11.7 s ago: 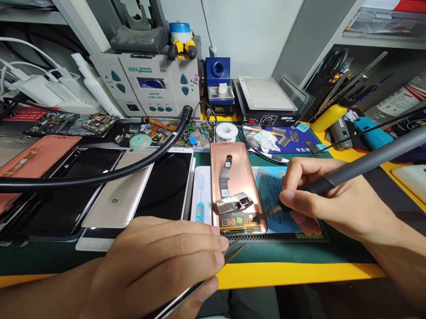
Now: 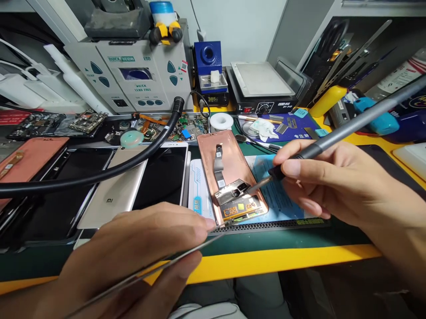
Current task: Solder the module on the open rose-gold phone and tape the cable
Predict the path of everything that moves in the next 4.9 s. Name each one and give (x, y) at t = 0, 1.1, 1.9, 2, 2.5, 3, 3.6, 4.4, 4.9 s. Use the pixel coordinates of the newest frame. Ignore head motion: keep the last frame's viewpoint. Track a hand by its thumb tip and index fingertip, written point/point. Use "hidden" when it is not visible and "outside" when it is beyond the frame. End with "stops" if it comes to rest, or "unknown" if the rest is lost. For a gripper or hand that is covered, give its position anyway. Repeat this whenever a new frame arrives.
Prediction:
soldering iron: (323, 144) (320, 139) (296, 100) (289, 102) (316, 101) (312, 119) (302, 135) (348, 104) (319, 133)
metal tweezers: (150, 270) hidden (188, 307) (183, 306) (177, 295) (244, 287) (254, 289) (193, 311) (106, 270)
open rose-gold phone with flex cable: (230, 175) (230, 175) (234, 177) (232, 178) (248, 185) (256, 189) (253, 192) (259, 187) (249, 190)
right hand: (277, 165)/(280, 173) (261, 157)/(281, 164) (233, 105)/(232, 102) (229, 108)/(226, 104) (261, 110)/(265, 108) (260, 118)/(249, 114) (252, 129)/(237, 124) (276, 104)/(262, 111) (254, 164)/(262, 162)

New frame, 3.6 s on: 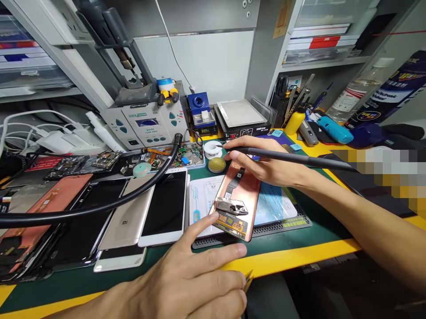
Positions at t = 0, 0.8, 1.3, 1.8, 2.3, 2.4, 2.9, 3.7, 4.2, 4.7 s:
soldering iron: (268, 153) (285, 133) (264, 154) (257, 164) (254, 166) stops
metal tweezers: (247, 283) (196, 299) (135, 261) (138, 248) stops
open rose-gold phone with flex cable: (238, 200) (239, 195) (232, 198) (225, 205) stops
left hand: (236, 309)/(240, 308) (204, 273)/(223, 280) (168, 236)/(185, 233) (168, 226)/(186, 223) (170, 226)/(188, 220) (170, 226)/(187, 221) (170, 224)/(189, 219) (165, 230)/(187, 222) (169, 226)/(192, 220) (167, 227)/(188, 222)
right hand: (232, 153)/(222, 150) (242, 136)/(236, 140) (232, 178)/(237, 176) (229, 184)/(235, 189) (225, 185)/(229, 190) (225, 185)/(229, 190) (224, 185)/(227, 189) (227, 190)/(226, 191) (222, 186)/(226, 191) (223, 188)/(227, 191)

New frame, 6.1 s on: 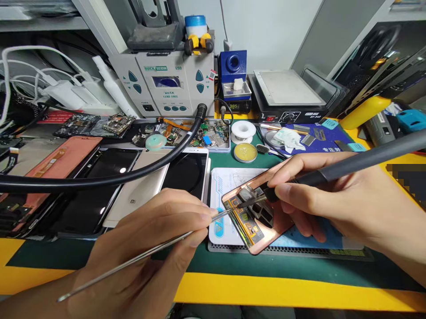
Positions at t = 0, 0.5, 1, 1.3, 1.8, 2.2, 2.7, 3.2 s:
metal tweezers: (146, 254) (147, 254) (154, 261) (160, 259) stops
left hand: (186, 225)/(210, 228) (188, 227)/(209, 226) (187, 232)/(205, 229) (183, 235)/(201, 230) (184, 235)/(205, 229) (182, 239)/(204, 231) (184, 235)/(205, 228) (181, 236)/(204, 231)
right hand: (266, 186)/(270, 195) (268, 192)/(268, 195) (270, 196)/(270, 198) (270, 195)/(267, 194) stops

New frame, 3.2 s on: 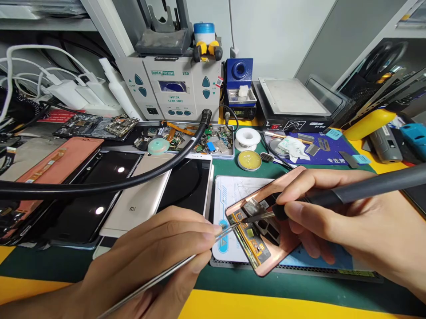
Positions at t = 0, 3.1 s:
left hand: (182, 249)/(208, 247) (191, 246)/(211, 244)
right hand: (277, 208)/(275, 210) (276, 206)/(285, 209)

